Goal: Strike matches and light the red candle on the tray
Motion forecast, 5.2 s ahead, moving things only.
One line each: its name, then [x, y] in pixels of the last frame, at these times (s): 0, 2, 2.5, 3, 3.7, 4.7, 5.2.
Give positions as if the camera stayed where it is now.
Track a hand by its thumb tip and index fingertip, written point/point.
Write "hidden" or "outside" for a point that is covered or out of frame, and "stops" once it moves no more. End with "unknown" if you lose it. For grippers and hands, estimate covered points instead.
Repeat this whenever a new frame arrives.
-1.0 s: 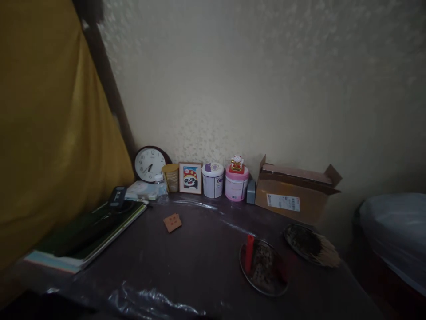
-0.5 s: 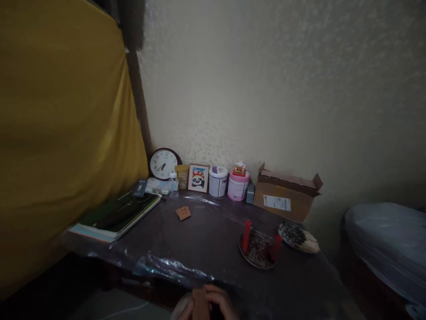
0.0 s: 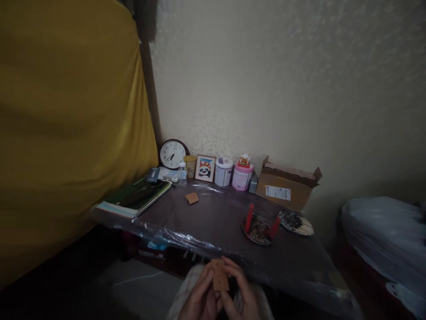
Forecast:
small brown matchbox: [220, 276] [222, 298] [219, 300] [217, 308] [219, 310] [220, 304] [220, 307]
left hand: [213, 272]/[218, 269] [215, 286]/[228, 287] [212, 290]/[225, 294] [212, 295]/[224, 301] [212, 299]/[224, 298] [213, 296]/[224, 283] [215, 296]/[225, 277]
right hand: [225, 288]/[222, 268] [232, 277]/[232, 285] [231, 278]/[230, 282] [228, 290]/[230, 299] [227, 286]/[230, 295] [228, 279]/[230, 281] [238, 275]/[241, 277]

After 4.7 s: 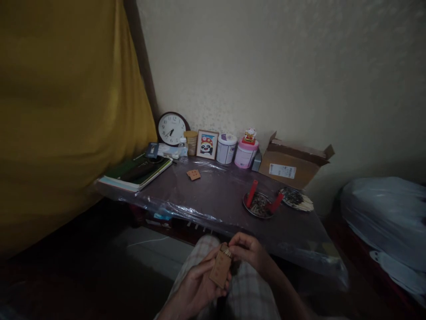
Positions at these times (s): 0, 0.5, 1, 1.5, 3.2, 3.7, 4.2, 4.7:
small brown matchbox: [221, 267] [222, 269] [220, 266] [222, 253] [232, 231] [236, 231] stops
wooden matchstick: hidden [233, 246] [237, 238] [245, 229] hidden hidden hidden hidden
left hand: [215, 260]/[225, 250] [217, 260]/[226, 245] [216, 257]/[224, 242] [216, 245]/[222, 231] unknown
right hand: [229, 247]/[231, 248] [239, 244]/[242, 246] [246, 238]/[249, 242] [253, 225]/[257, 229] [238, 242]/[241, 223] [240, 241]/[243, 224] [240, 240]/[242, 224] [244, 240]/[245, 224]

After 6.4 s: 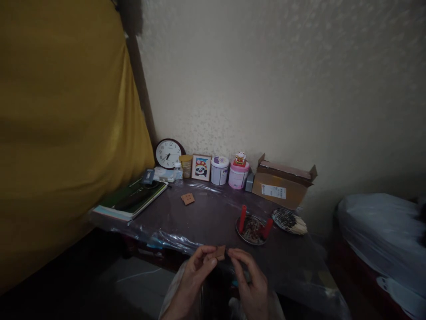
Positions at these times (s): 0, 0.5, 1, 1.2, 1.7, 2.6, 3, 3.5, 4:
small brown matchbox: [218, 253] [218, 251] [218, 246] [216, 244] [218, 245] [217, 244] [217, 244] [216, 246] hidden
wooden matchstick: [226, 252] [228, 252] [226, 251] [235, 239] [228, 244] [230, 241] [235, 237] [240, 233] [246, 232]
left hand: [214, 260]/[214, 251] [212, 255]/[213, 248] [213, 250]/[215, 244] [212, 250]/[214, 244] [213, 249]/[215, 244] [213, 249]/[215, 243] [213, 248]/[215, 243] [210, 251]/[213, 245] unknown
right hand: [236, 262]/[231, 258] [238, 261]/[234, 256] [236, 258]/[230, 254] [242, 245]/[238, 243] [237, 255]/[232, 253] [239, 250]/[236, 246] [238, 258]/[232, 252] [248, 240]/[245, 237] [254, 236]/[250, 237]

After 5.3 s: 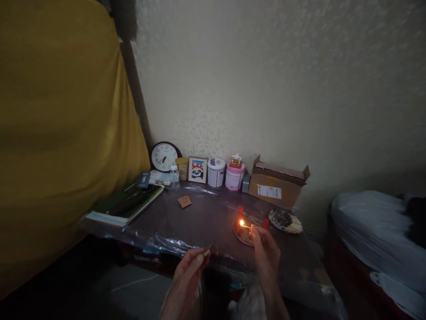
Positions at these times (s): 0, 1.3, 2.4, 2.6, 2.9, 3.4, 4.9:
small brown matchbox: [206, 252] [205, 255] [203, 259] [203, 258] [203, 258] [204, 258] [204, 268]
wooden matchstick: [246, 227] [252, 209] [246, 208] [246, 208] [246, 208] [246, 208] [225, 232]
left hand: [201, 255]/[205, 251] [201, 258]/[204, 254] [199, 258]/[202, 255] [200, 258]/[202, 255] [200, 258]/[201, 255] [201, 258]/[202, 255] [201, 270]/[203, 269]
right hand: [253, 229]/[251, 228] [259, 214]/[258, 215] [252, 212]/[250, 213] [251, 212]/[250, 213] [252, 212]/[250, 213] [252, 212]/[251, 213] [234, 232]/[235, 237]

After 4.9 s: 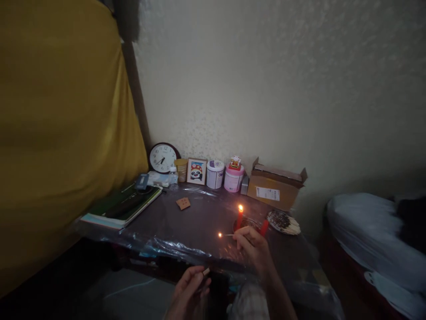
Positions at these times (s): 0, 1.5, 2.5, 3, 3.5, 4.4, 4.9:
small brown matchbox: [205, 271] [215, 273] [216, 278] [216, 280] [207, 286] [206, 279] [206, 251]
wooden matchstick: [227, 235] [308, 244] [301, 229] hidden hidden hidden hidden
left hand: [202, 273]/[204, 272] [211, 272]/[212, 271] unknown
right hand: [236, 234]/[237, 240] [314, 247]/[312, 247] [306, 226]/[304, 226] [242, 259]/[239, 266] [216, 276]/[212, 281] [209, 283]/[210, 277] [210, 257]/[210, 248]

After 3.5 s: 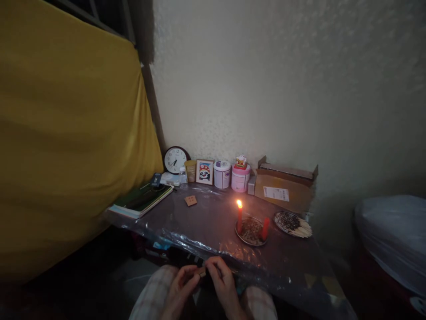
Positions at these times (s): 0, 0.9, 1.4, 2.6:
small brown matchbox: [201, 272] [202, 266] [201, 240] [205, 243]
right hand: [210, 264]/[206, 269] [205, 271]/[207, 267] [205, 245]/[206, 238] [206, 253]/[208, 241]

